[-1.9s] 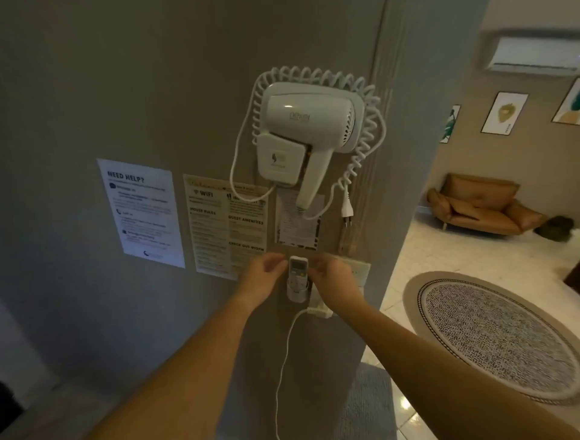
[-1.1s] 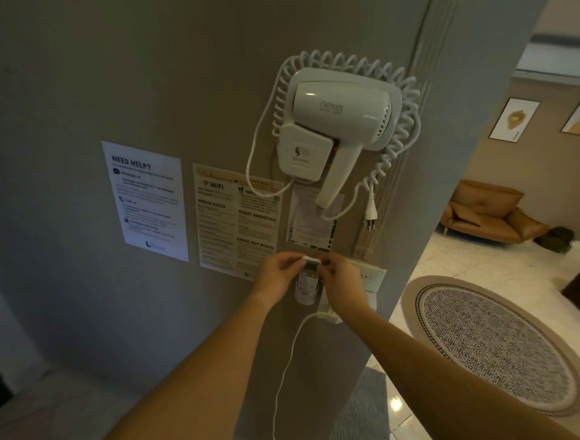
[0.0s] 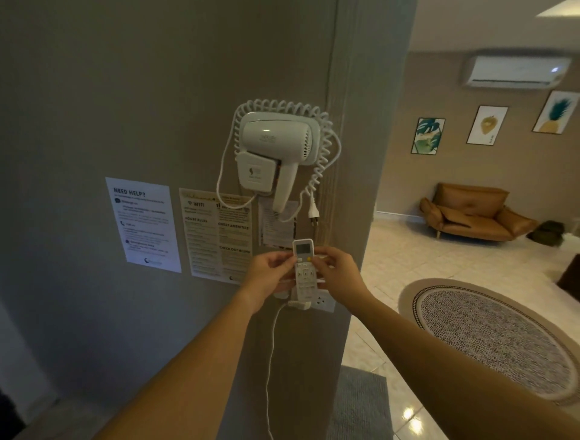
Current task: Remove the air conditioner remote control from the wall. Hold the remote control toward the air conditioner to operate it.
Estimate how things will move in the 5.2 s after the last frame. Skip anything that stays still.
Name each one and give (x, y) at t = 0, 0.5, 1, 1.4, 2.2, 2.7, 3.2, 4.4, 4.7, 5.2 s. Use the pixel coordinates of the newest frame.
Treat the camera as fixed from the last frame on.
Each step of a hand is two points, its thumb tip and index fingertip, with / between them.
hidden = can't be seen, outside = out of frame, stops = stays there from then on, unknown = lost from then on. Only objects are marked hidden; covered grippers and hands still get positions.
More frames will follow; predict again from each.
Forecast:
white air conditioner remote control: (305, 270) (394, 271) outside outside outside outside outside outside outside outside
left hand: (296, 260)/(297, 258) (385, 258)/(382, 251) (572, 253)/(561, 243) outside outside outside outside outside outside outside
right hand: (315, 258)/(309, 253) (407, 258)/(399, 249) outside outside outside outside outside outside outside outside

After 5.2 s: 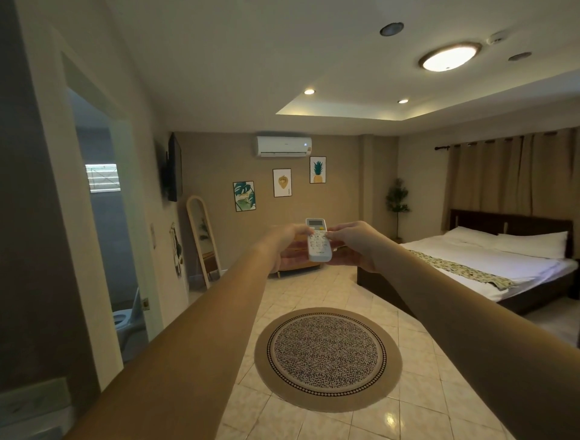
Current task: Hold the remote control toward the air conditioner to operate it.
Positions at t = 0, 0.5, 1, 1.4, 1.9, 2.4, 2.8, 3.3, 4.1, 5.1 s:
white air conditioner remote control: (318, 239) (316, 242) (317, 242) (318, 240) (320, 238) (322, 237) (322, 240) (322, 242) (335, 256) (265, 264)
left hand: (315, 233)/(312, 240) (313, 236)/(309, 240) (313, 236)/(310, 240) (313, 235)/(312, 233) (313, 235)/(314, 222) (315, 235)/(314, 219) (314, 238)/(314, 224) (316, 240)/(315, 226) (328, 255)/(329, 239) (255, 264)/(256, 246)
right hand: (325, 237)/(323, 236) (322, 240)/(321, 238) (323, 240)/(323, 237) (324, 236)/(323, 232) (330, 234)/(326, 222) (334, 234)/(330, 222) (332, 237)/(329, 226) (334, 241)/(330, 228) (348, 254)/(341, 241) (278, 263)/(272, 248)

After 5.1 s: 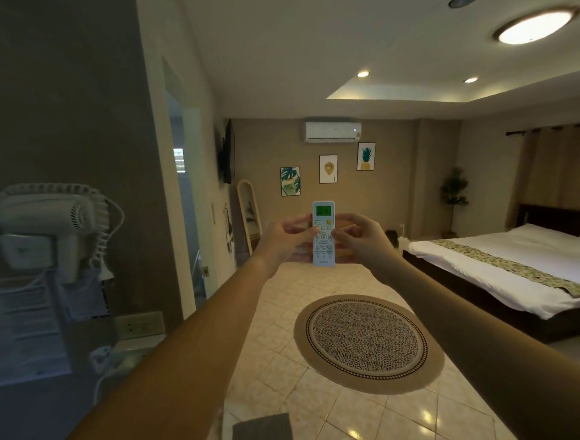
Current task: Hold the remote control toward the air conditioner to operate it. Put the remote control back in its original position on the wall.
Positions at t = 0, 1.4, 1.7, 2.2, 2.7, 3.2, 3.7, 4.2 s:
white air conditioner remote control: (324, 233) (84, 306) (64, 323) (75, 330) (83, 336) (84, 343) (85, 348) (84, 348)
left hand: (316, 233)/(316, 218) (83, 306)/(86, 288) (61, 324)/(65, 306) (72, 332)/(76, 316) (83, 339)/(84, 325) (84, 334)/(87, 329) (82, 330)/(89, 333) (71, 330)/(78, 330)
right hand: (335, 233)/(331, 220) (102, 302)/(102, 288) (81, 319)/(84, 305) (88, 327)/(91, 313) (95, 336)/(95, 324) (98, 333)/(100, 327) (100, 338)/(100, 335) (94, 332)/(102, 322)

